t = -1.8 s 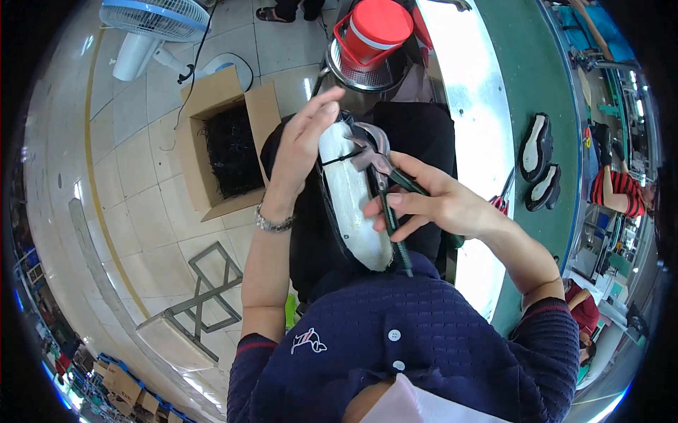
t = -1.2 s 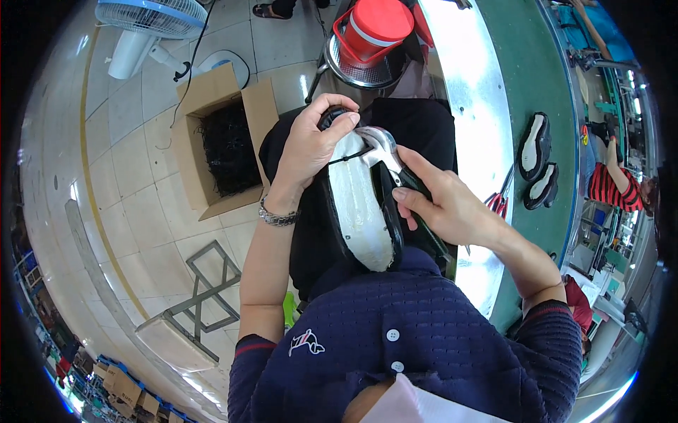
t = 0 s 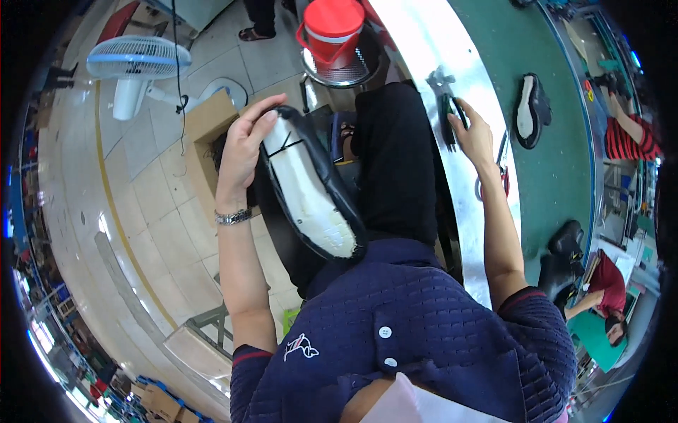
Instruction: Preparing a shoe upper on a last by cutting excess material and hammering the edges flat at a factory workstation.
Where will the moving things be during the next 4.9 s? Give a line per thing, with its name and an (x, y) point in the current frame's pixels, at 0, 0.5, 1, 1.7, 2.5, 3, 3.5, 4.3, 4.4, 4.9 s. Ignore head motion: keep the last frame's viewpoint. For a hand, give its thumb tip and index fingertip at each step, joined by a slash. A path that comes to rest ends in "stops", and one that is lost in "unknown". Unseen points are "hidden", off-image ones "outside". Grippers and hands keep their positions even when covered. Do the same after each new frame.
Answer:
black boot on a last with white insole: (312, 185) (316, 186) (321, 181) (322, 182) (317, 183) (351, 94) stops
green-handled lasting pliers: (447, 104) (450, 114) (450, 114) (450, 114) (448, 102) (453, 102) (417, 95) (406, 74) (412, 47) (408, 50)
red-handled scissors: (501, 172) (495, 180) (335, 230) (445, 202) (483, 152) stops
left hand: (276, 113)/(286, 98) (282, 140)/(261, 116) (292, 192)/(286, 175) (296, 148)/(284, 136) (274, 178)/(249, 148) (357, 75)/(351, 61) (360, 112)/(348, 77) (363, 122)/(355, 81) (365, 119)/(355, 78) (365, 113)/(351, 74)
right hand: (456, 116)/(464, 100) (488, 189)/(493, 185) (367, 247)/(361, 241) (436, 194)/(439, 195) (440, 101)/(455, 89) (438, 107)/(434, 79) (395, 102)/(377, 74) (399, 85)/(388, 43) (401, 72)/(398, 33) (399, 72)/(395, 40)

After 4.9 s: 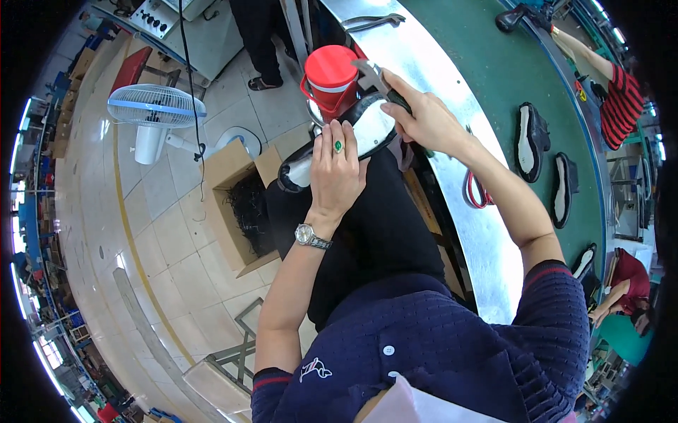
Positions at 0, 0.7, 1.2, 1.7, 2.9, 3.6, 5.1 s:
black boot on a last with white insole: (350, 143) (353, 140) (350, 143) (347, 141) (342, 153) (302, 224) (326, 221)
green-handled lasting pliers: (390, 95) (376, 124) (381, 165) (359, 125) (333, 138) (316, 208) (290, 205)
left hand: (363, 157)/(346, 123) (359, 149)/(340, 123) (345, 172)/(327, 127) (339, 167)/(329, 138) (321, 188)/(305, 149) (283, 239)/(281, 231) (308, 220)/(304, 191)
right hand: (387, 116)/(381, 85) (386, 135)/(370, 105) (375, 172)/(365, 147) (370, 143)/(347, 104) (345, 162)/(333, 121) (335, 232)/(316, 195) (316, 227)/(272, 205)

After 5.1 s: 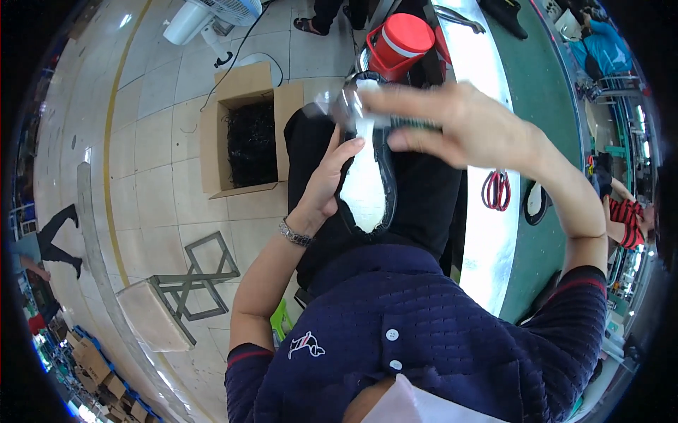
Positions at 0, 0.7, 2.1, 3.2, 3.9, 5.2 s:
green-handled lasting pliers: (371, 112) (375, 122) (381, 204) (359, 148) (389, 140) (344, 224)
left hand: (361, 143)/(353, 120) (362, 152)/(349, 122) (347, 172)/(353, 150) (359, 188)/(367, 164) (322, 174)/(362, 166) (366, 228)/(339, 175)
right hand: (399, 141)/(367, 98) (388, 137)/(360, 103) (412, 196)/(367, 190) (382, 160)/(344, 132) (413, 143)/(374, 130) (382, 224)/(330, 208)

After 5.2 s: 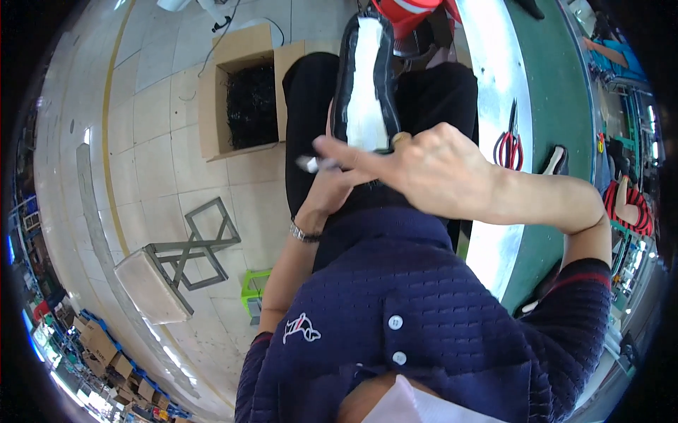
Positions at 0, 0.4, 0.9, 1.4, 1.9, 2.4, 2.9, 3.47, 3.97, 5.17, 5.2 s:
black boot on a last with white insole: (366, 97) (372, 100) (358, 96) (345, 101) (340, 108) (354, 96) (371, 105) (382, 102) (380, 103) (361, 101) (360, 100)
green-handled lasting pliers: (344, 166) (351, 219) (325, 108) (199, 96) (259, 98) (281, 108) (321, 81) (278, 148) hidden (427, 17) (431, 13)
left hand: (370, 177)/(341, 122) (385, 181)/(345, 117) (353, 155)/(344, 123) (341, 137)/(339, 115) (342, 140)/(339, 115) (349, 141)/(344, 116) (382, 154)/(367, 127) (403, 162)/(396, 141) (402, 164)/(392, 144) (377, 175)/(368, 153) (374, 174)/(365, 149)
right hand: (388, 168)/(328, 147) (394, 195)/(331, 189) (380, 118)/(324, 92) (288, 83)/(250, 79) (316, 81)/(280, 74) (344, 94)/(280, 85) (383, 101)/(322, 68) (348, 112)/(277, 121) (378, 100)/(305, 131) (403, 57)/(358, 20) (409, 55)/(363, 17)

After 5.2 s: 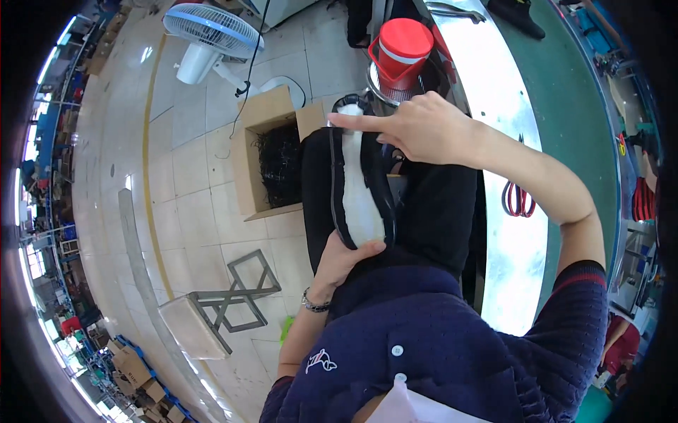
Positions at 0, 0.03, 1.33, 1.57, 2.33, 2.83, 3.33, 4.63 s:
black boot on a last with white insole: (360, 178) (359, 177) (383, 206) (381, 206) (399, 187) (393, 186) (343, 212) (583, 214)
green-handled lasting pliers: (366, 127) (367, 123) (447, 244) (438, 251) (440, 234) (507, 156) (507, 169) (507, 169)
left hand: (379, 246)/(373, 223) (376, 246)/(370, 220) (391, 259)/(365, 165) (398, 193)/(380, 161) (405, 181)/(375, 164) (393, 187)/(384, 169) (259, 183)/(283, 170) (327, 146)/(309, 140)
right hand: (384, 138)/(334, 114) (389, 135)/(337, 110) (442, 240)/(433, 245) (434, 236)/(427, 263) (423, 228)/(446, 259) (500, 152)/(503, 127) (419, 259)/(393, 195) (508, 12)/(521, 10)

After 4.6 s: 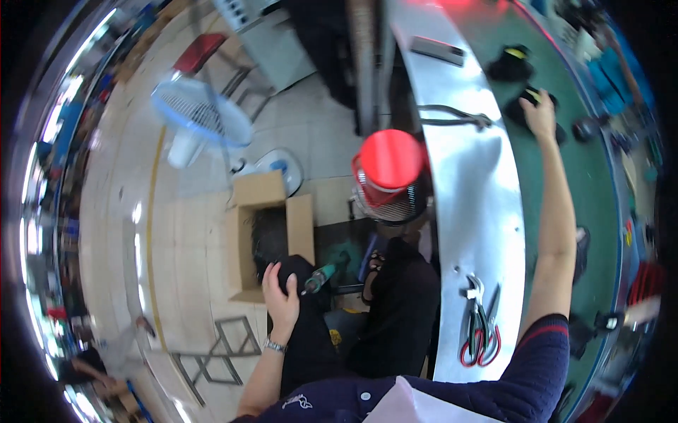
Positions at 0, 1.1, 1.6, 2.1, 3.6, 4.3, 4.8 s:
green-handled lasting pliers: (476, 312) (476, 312) (476, 307) (476, 302) (336, 328) (306, 313) (294, 298)
black boot on a last with white insole: (533, 116) (399, 381) (351, 360) (282, 346) (308, 353) (312, 345) (269, 392)
left hand: (291, 277)/(276, 266) (375, 391)/(386, 330) (348, 388)/(330, 330) (267, 338)/(277, 325) (288, 311)/(292, 294) (290, 298)/(292, 282) (263, 380)/(274, 360)
right hand: (519, 99)/(535, 93) (452, 371)/(443, 347) (406, 320)/(407, 295) (474, 296)/(486, 281) (359, 350)/(338, 304) (333, 318)/(310, 278) (321, 319)/(294, 282)

